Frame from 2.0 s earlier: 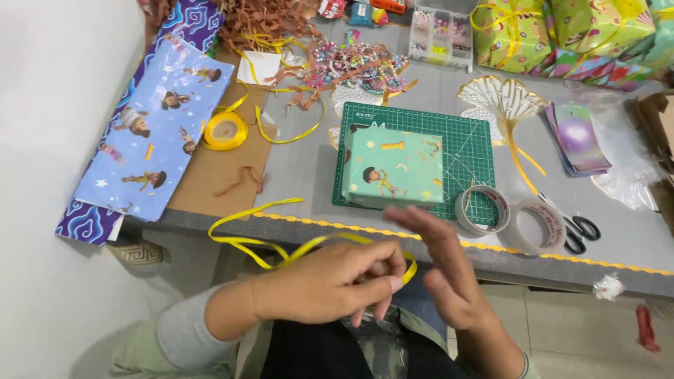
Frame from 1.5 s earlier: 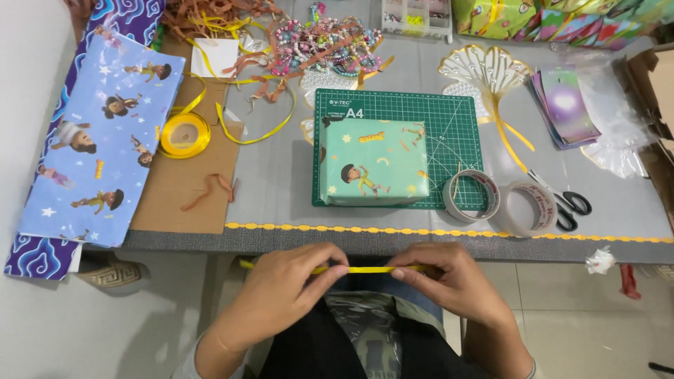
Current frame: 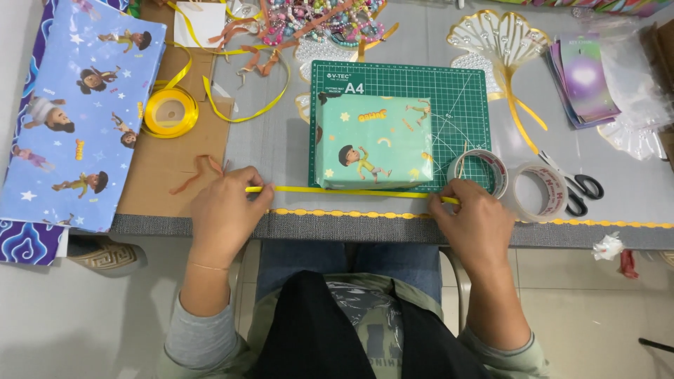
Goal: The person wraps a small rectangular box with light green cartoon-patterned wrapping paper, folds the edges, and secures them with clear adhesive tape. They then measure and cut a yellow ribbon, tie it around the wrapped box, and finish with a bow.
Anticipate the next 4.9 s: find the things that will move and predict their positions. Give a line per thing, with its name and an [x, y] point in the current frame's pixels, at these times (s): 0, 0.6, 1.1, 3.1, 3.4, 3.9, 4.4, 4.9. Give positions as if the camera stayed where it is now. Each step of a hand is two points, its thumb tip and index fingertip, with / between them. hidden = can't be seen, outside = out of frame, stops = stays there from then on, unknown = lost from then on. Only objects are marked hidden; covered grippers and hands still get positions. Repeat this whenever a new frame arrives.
cut length of yellow ribbon: [353, 192] [304, 174] [308, 152] [367, 25] [363, 26] outside outside outside
left hand: [269, 188]/[261, 195] [278, 171]/[270, 177] [287, 145]/[278, 150] outside outside outside outside outside
right hand: [433, 198]/[442, 199] [443, 178]/[449, 182] [451, 152]/[458, 155] outside outside outside outside outside

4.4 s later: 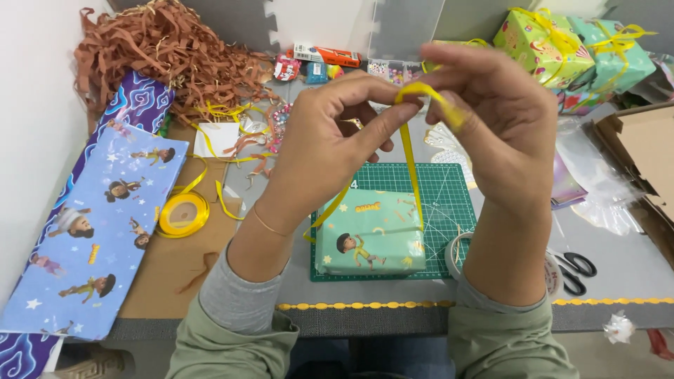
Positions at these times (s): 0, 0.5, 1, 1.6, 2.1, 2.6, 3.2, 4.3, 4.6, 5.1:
cut length of yellow ribbon: [406, 142] [408, 137] [403, 127] [402, 123] [407, 138] [406, 152] [398, 187] [379, 216] [376, 223] [378, 224]
left hand: [413, 112]/[414, 112] [415, 101]/[419, 106] [403, 94]/[414, 97] [401, 96]/[407, 101] [409, 103]/[412, 114] [408, 102]/[409, 116] [354, 259]/[358, 261] outside/[352, 338] [369, 289]/[350, 273] [372, 242]/[363, 243]
right hand: [437, 96]/[437, 52] [433, 78]/[437, 55] [476, 77]/[482, 67] [397, 153]/[412, 120] [396, 134]/[405, 127] [401, 130]/[405, 112] [423, 123]/[421, 121] [388, 134]/[383, 126] [397, 186]/[382, 186] [383, 218]/[379, 215]

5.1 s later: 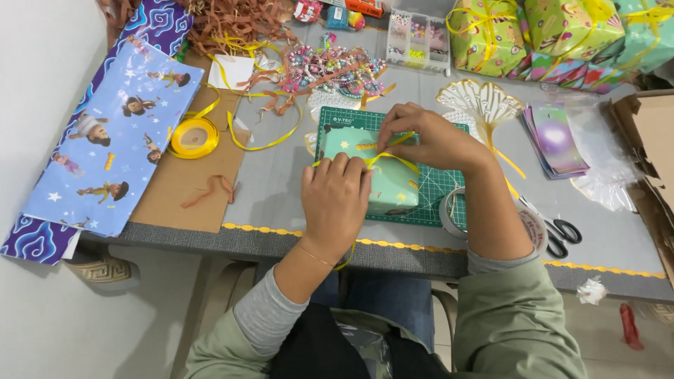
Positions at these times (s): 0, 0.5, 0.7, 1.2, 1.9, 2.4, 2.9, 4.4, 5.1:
light green cartoon-wrapped gift box: [371, 171] [367, 172] [360, 175] [352, 171] [355, 170] stops
cut length of yellow ribbon: [377, 158] [373, 162] [361, 166] [352, 164] [353, 164] [358, 161] stops
left hand: [370, 173]/[361, 173] [365, 187]/[358, 188] [332, 176]/[328, 178] [320, 176]/[316, 186] [341, 177]/[332, 188] [354, 159]/[354, 160] [350, 157]/[351, 159] [348, 152]/[348, 156] [351, 154]/[356, 150]
right hand: [383, 154]/[379, 150] [379, 146]/[377, 142] [382, 157]/[381, 152] [379, 151]/[381, 150] [379, 149]/[386, 148] [380, 148]/[385, 147] [386, 153]/[384, 157] [358, 160]/[355, 163] [364, 163]/[355, 156]

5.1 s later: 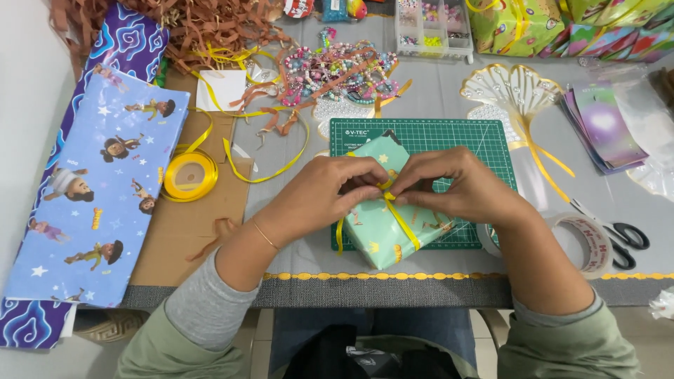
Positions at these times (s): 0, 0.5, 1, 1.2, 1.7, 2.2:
left hand: [380, 191]/[386, 185] [378, 193]/[382, 164] [381, 197]/[391, 174] [384, 201]/[387, 182] [379, 194]/[379, 186] [376, 192]/[382, 189]
right hand: [397, 201]/[386, 196] [395, 200]/[385, 172] [393, 199]/[388, 187] [393, 197]/[390, 187] [392, 198]/[389, 190] [392, 198]/[384, 195]

